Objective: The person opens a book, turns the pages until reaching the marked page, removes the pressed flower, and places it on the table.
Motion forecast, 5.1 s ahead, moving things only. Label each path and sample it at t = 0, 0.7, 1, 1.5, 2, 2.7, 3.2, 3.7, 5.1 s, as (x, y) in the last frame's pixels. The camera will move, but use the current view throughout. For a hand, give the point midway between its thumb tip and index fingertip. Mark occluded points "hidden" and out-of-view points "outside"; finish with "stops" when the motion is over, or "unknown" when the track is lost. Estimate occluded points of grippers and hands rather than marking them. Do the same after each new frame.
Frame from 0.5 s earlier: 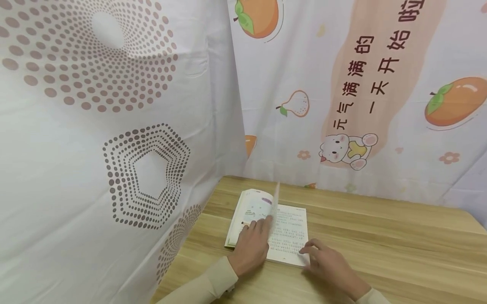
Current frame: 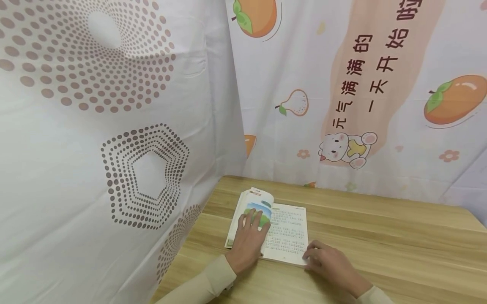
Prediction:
left hand: (264, 240) (266, 244) (273, 253) (274, 255) (268, 234) (264, 238) (264, 243) (271, 248) (264, 229)
right hand: (305, 268) (305, 264) (306, 264) (302, 256) (301, 255) (303, 267) (304, 263) (305, 264) (304, 267)

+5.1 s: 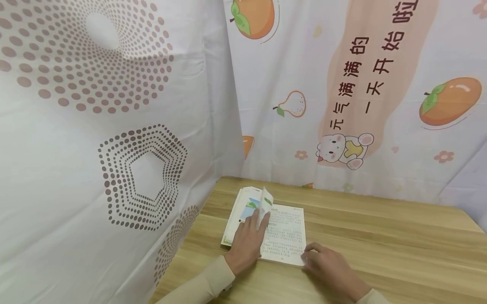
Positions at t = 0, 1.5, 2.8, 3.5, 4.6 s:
left hand: (262, 230) (272, 254) (260, 223) (260, 233) (272, 257)
right hand: (302, 268) (301, 260) (303, 266) (304, 265) (301, 257)

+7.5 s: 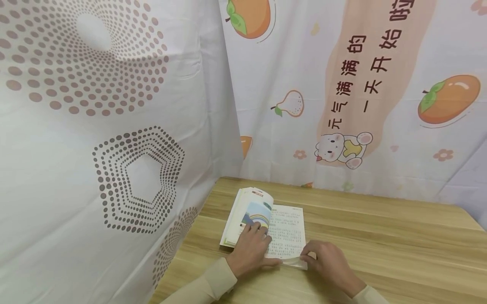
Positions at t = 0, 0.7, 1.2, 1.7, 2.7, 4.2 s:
left hand: (272, 256) (266, 245) (261, 224) (258, 229) (261, 240) (259, 239)
right hand: (301, 262) (300, 247) (300, 266) (299, 262) (285, 245) (292, 244)

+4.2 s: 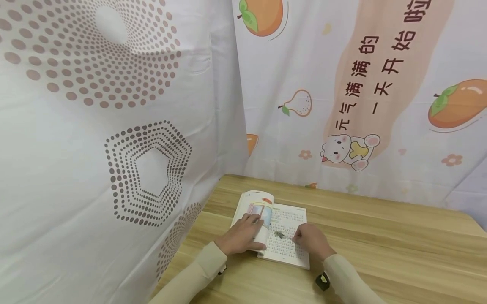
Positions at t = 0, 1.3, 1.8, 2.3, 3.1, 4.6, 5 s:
dried pressed flower: (282, 235) (284, 234) (285, 232) (288, 231) (298, 228) (323, 229) (327, 231)
right hand: (295, 243) (294, 244) (296, 243) (300, 241) (310, 239) (334, 242) (340, 244)

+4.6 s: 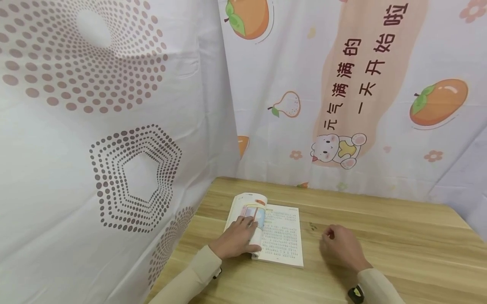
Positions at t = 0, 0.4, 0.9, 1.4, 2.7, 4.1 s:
illustrated paperback book: (263, 230) (263, 230) (263, 230) (263, 230) (264, 229) (274, 229)
dried pressed flower: (314, 227) (319, 229) (320, 234) stops
left hand: (257, 239) (257, 238) (256, 238) (256, 238) (242, 228) (263, 226)
right hand: (326, 240) (331, 242) (333, 247) (332, 247) (301, 271) (302, 268)

